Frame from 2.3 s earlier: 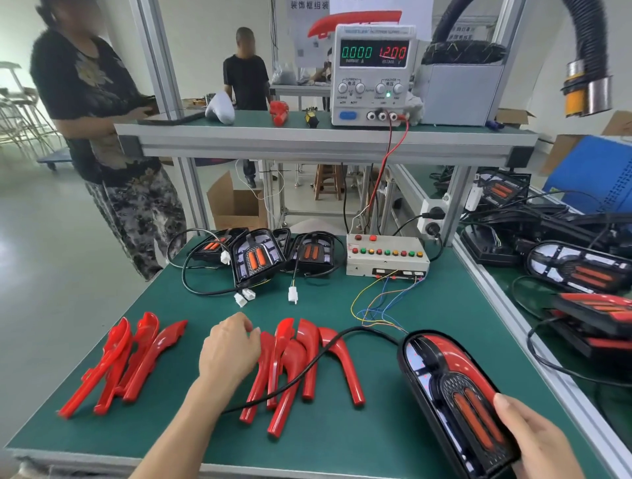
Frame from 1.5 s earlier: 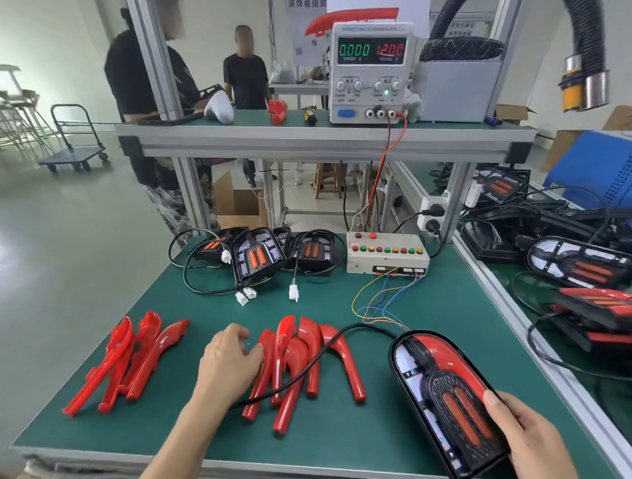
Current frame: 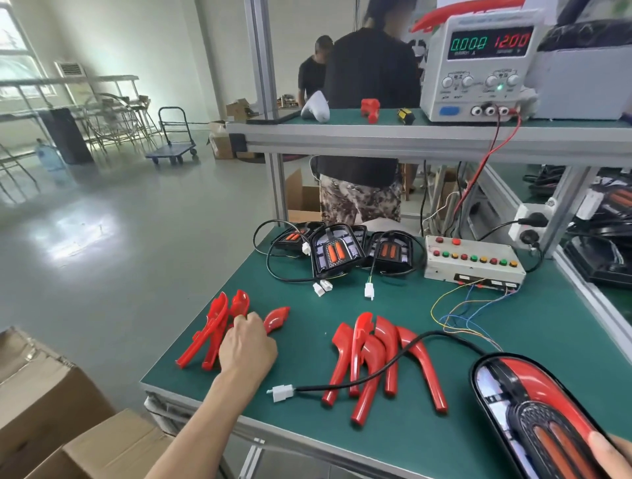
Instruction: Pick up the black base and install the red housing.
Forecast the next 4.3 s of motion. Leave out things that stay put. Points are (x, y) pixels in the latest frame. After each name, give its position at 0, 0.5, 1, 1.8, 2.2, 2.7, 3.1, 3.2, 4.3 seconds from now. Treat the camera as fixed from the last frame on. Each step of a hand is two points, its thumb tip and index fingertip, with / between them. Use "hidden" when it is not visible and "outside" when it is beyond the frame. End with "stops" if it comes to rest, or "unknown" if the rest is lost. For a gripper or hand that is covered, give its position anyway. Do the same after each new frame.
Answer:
black tail light base with cable: hidden (538, 411) (512, 408) (503, 410) (501, 410) (499, 407) (508, 393) (503, 383) (512, 390)
curved red housing piece: hidden (410, 360) (475, 385) (470, 377) (471, 390) (467, 406) (475, 395) (470, 388) (475, 391)

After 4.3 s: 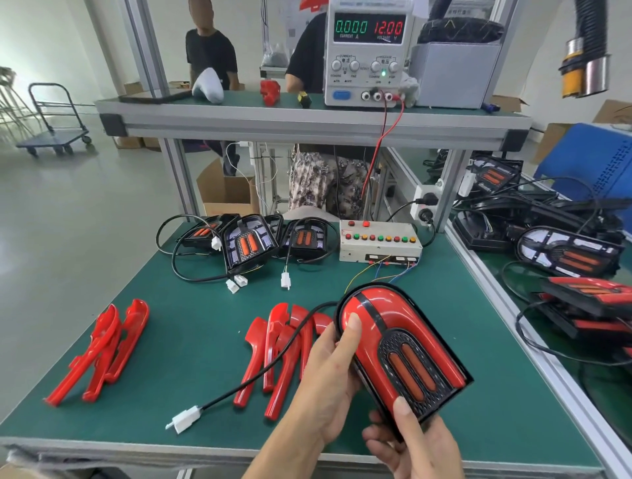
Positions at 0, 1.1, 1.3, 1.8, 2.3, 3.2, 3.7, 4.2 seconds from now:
black tail light base with cable: (403, 358) (399, 365) (399, 365) (397, 363) (401, 366) (399, 361) (386, 349) (397, 355)
curved red housing piece: (371, 365) (365, 372) (365, 372) (367, 371) (371, 376) (366, 372) (355, 362) (363, 366)
left hand: (365, 318)/(377, 319) (353, 320)/(368, 320) (360, 324)/(368, 322) (357, 328)/(367, 321) (364, 341)/(371, 325) (357, 333)/(367, 319) (342, 323)/(356, 315) (330, 302)/(372, 313)
right hand: (387, 415)/(382, 400) (373, 422)/(376, 412) (375, 427)/(373, 409) (369, 417)/(371, 405) (379, 415)/(371, 411) (374, 413)/(379, 403) (373, 408)/(374, 393) (379, 418)/(374, 403)

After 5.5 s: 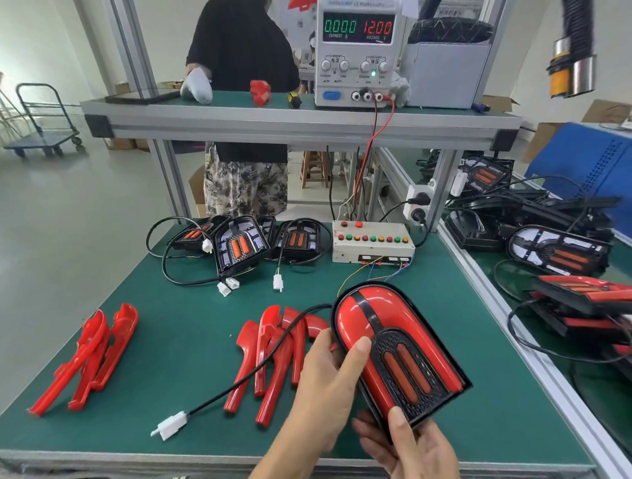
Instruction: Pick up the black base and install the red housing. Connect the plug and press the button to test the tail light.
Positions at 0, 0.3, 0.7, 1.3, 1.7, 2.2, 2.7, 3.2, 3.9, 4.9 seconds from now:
black tail light base with cable: (398, 356) (400, 354) (403, 356) (388, 367) (386, 371) (375, 372) (432, 378) (432, 390) stops
curved red housing piece: (369, 370) (372, 375) (367, 363) (352, 381) (348, 385) (344, 383) (408, 381) (404, 391) stops
colored test wires with white connector: (367, 274) (367, 274) (367, 274) (367, 274) (367, 274) (367, 274) (367, 274) (367, 274) (367, 274) (397, 274)
left hand: (373, 339)/(370, 335) (380, 345)/(371, 330) (390, 363)/(371, 329) (338, 316)/(363, 320) (338, 321)/(352, 324) (327, 303)/(350, 319) (337, 321)/(340, 325) (177, 397)/(177, 386) (414, 350)/(398, 346) (401, 275)/(404, 283)
right hand: (382, 416)/(375, 403) (386, 421)/(377, 397) (380, 407)/(375, 390) (363, 440)/(368, 400) (357, 439)/(368, 399) (428, 400)/(385, 423) (447, 370)/(440, 379) (445, 371)/(439, 378) (381, 352)/(373, 315) (454, 276)/(442, 301)

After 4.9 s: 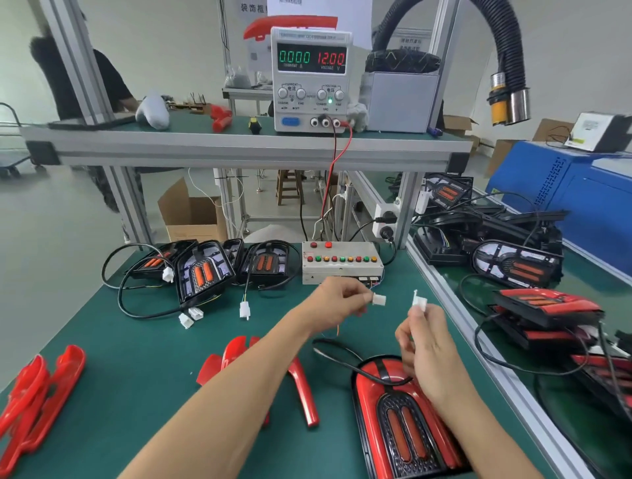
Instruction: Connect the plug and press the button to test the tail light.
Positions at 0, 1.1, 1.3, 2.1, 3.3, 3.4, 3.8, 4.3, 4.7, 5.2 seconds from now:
colored test wires with white connector: (360, 299) (347, 301) (348, 304) (355, 304) (363, 310) (362, 313) (366, 316) (366, 316) stops
left hand: (368, 298)/(370, 306) (360, 289)/(363, 296) (360, 293)/(365, 299) (359, 306)/(370, 300) (310, 280)/(313, 263) (310, 281)/(313, 263) (310, 283)/(312, 266) (308, 285)/(311, 269) (315, 280)/(321, 257) (316, 281)/(323, 257)
right hand: (414, 300)/(405, 326) (384, 295)/(374, 314) (383, 298)/(378, 320) (381, 301)/(376, 324) (414, 328)/(416, 360) (415, 332)/(417, 361) (416, 331)/(415, 360) stops

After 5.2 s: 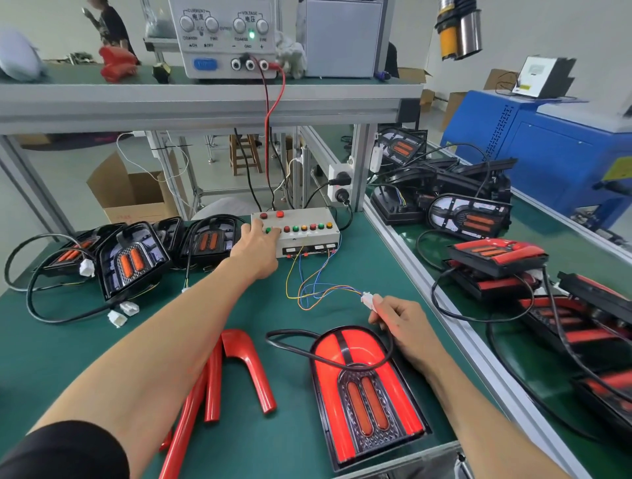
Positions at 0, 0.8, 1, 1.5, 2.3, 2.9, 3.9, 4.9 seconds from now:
colored test wires with white connector: (317, 287) (318, 287) (317, 286) (318, 288) (324, 287) (323, 287) (323, 288) (337, 286)
left hand: (267, 256)/(273, 228) (267, 252)/(276, 228) (266, 251)/(277, 227) (289, 247)/(299, 224) (304, 249)/(318, 225) (302, 251)/(318, 223) (302, 250)/(318, 225) (349, 302)/(358, 284)
right hand: (374, 297)/(371, 323) (372, 296)/(372, 323) (373, 297)/(371, 324) (375, 296)/(370, 323) (374, 295)/(371, 322) (375, 295)/(371, 322) (376, 295)/(371, 321) (359, 293)/(360, 319)

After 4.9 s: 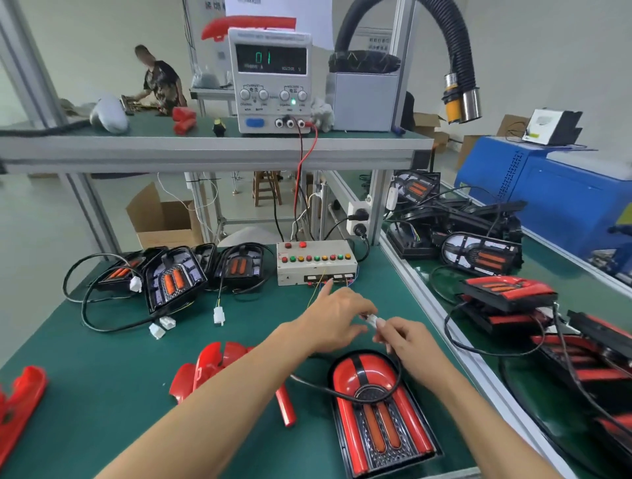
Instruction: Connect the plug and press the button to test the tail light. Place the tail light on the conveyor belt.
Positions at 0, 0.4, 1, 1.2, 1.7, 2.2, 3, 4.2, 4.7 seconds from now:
black tail light base with cable: (380, 415) (380, 415) (380, 415) (380, 415) (378, 415) (380, 423) outside outside outside
curved red housing piece: (349, 420) (349, 420) (349, 420) (349, 420) (347, 419) (349, 417) outside outside hidden
colored test wires with white connector: (355, 311) (351, 315) (320, 300) (316, 315) stops
left hand: (366, 327)/(374, 311) (359, 321)/(354, 314) (315, 319)/(320, 309) (308, 329)/(324, 306) (321, 397)/(321, 395) (343, 445)/(338, 436) outside/(536, 449) unknown
right hand: (375, 319)/(375, 344) (361, 318)/(369, 344) (351, 315)/(359, 339) (362, 323)/(370, 344) (388, 395)/(427, 418) (400, 439)/(395, 450) outside unknown

